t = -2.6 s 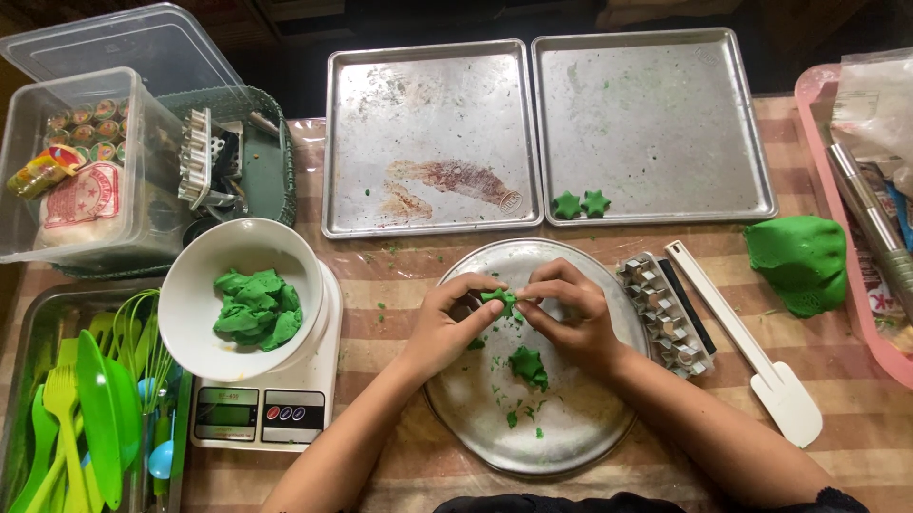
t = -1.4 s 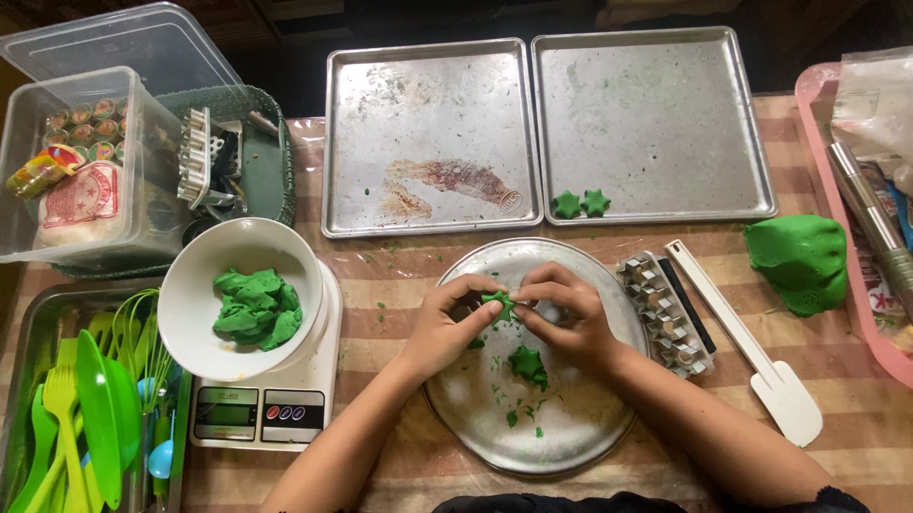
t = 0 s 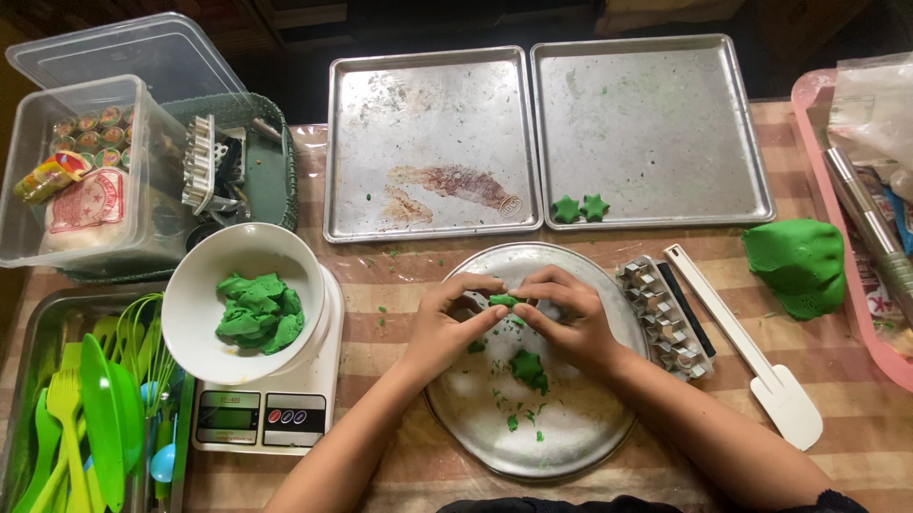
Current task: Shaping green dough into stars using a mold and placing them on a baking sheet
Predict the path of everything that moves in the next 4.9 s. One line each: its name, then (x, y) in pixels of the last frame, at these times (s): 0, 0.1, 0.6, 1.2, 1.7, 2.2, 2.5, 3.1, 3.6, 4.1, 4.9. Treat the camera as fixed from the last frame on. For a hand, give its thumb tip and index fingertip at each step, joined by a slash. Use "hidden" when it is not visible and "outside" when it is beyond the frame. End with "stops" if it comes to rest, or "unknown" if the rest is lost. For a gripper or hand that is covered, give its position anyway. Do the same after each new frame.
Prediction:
left hand: (507, 311)/(500, 283) (508, 309)/(505, 289) (508, 311)/(504, 293) (510, 313)/(505, 287) (505, 309)/(502, 291) (508, 313)/(501, 297) (509, 314)/(502, 295) (512, 321)/(507, 297) (511, 318)/(505, 301) stops

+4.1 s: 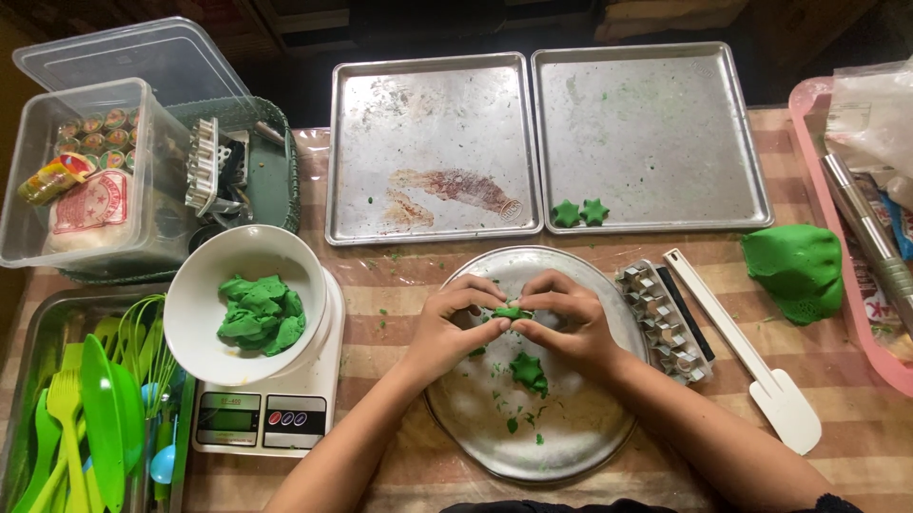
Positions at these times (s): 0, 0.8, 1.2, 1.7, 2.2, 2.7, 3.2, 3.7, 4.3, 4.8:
green dough star: (509, 312) (512, 314) (512, 310) (511, 308) (513, 311) (515, 308) (513, 307) (512, 301) (634, 196) (624, 200)
left hand: (512, 321)/(507, 306) (516, 325)/(511, 308) (510, 319)/(504, 302) (512, 318)/(505, 304) (517, 325)/(510, 304) (511, 318)/(506, 305) (508, 317)/(503, 304) (514, 316)/(511, 301) (497, 300)/(498, 284) (499, 292)/(502, 276)
right hand: (513, 324)/(516, 308) (514, 319)/(514, 302) (512, 319)/(516, 305) (525, 309)/(519, 306) (520, 317)/(518, 305) (515, 318)/(518, 304) (515, 317)/(515, 302) (518, 308)/(514, 289) (636, 199)/(640, 175) (634, 196)/(635, 182)

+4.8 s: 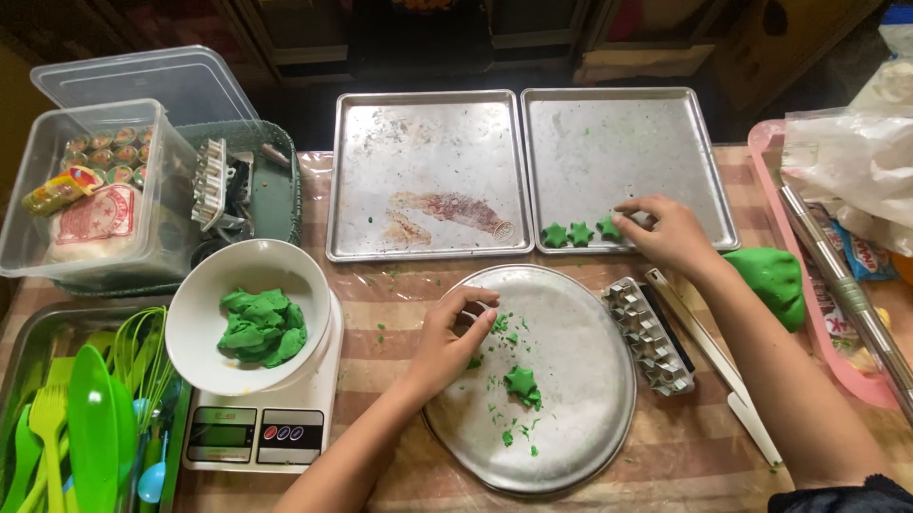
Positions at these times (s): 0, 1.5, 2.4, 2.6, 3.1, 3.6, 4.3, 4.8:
green dough star: (521, 382) (521, 382) (520, 388) (519, 389) (520, 376) (503, 310) stops
right hand: (618, 223)/(618, 210) (550, 328)/(546, 304) (520, 404)/(520, 366) (520, 405)/(520, 374) (524, 388)/(517, 358) (523, 308)/(514, 276) (517, 315)/(510, 302) (516, 315)/(512, 311)

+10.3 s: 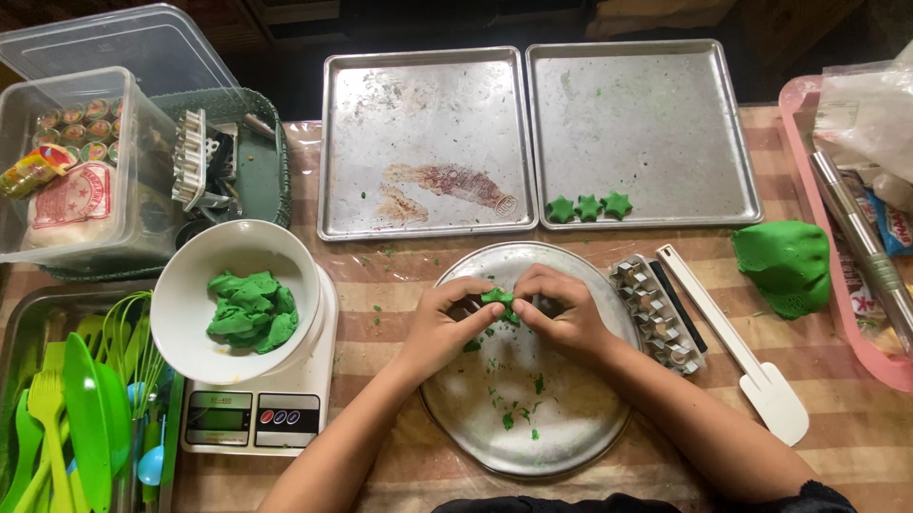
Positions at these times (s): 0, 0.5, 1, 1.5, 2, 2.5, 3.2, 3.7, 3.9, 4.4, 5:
left hand: (501, 305)/(497, 292) (496, 301)/(494, 288) (498, 304)/(500, 294) (496, 303)/(494, 291) (497, 302)/(493, 292) (498, 302)/(494, 287) (487, 289)/(492, 279) stops
right hand: (511, 299)/(508, 304) (525, 286)/(520, 299) (503, 314)/(505, 301) (507, 308)/(506, 305) (509, 302)/(506, 307) (499, 318)/(506, 289) (513, 295)/(510, 283) (507, 307)/(507, 296) (508, 302)/(509, 295) (510, 303)/(511, 298) (516, 296)/(516, 298)

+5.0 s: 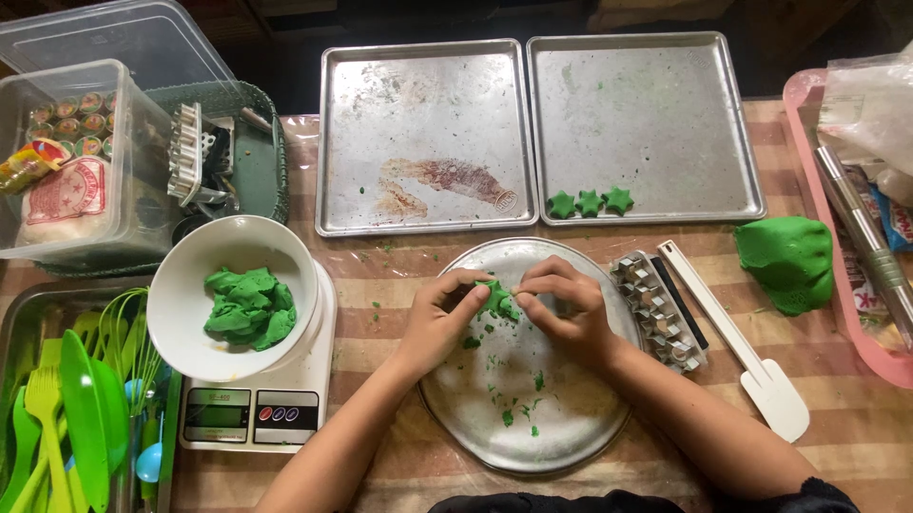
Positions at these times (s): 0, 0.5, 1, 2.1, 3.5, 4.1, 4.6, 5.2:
left hand: (485, 284)/(494, 277) (498, 296)/(502, 282) (498, 301)/(493, 283) (489, 290)/(484, 271) (492, 294)/(486, 276) (499, 301)/(492, 283) stops

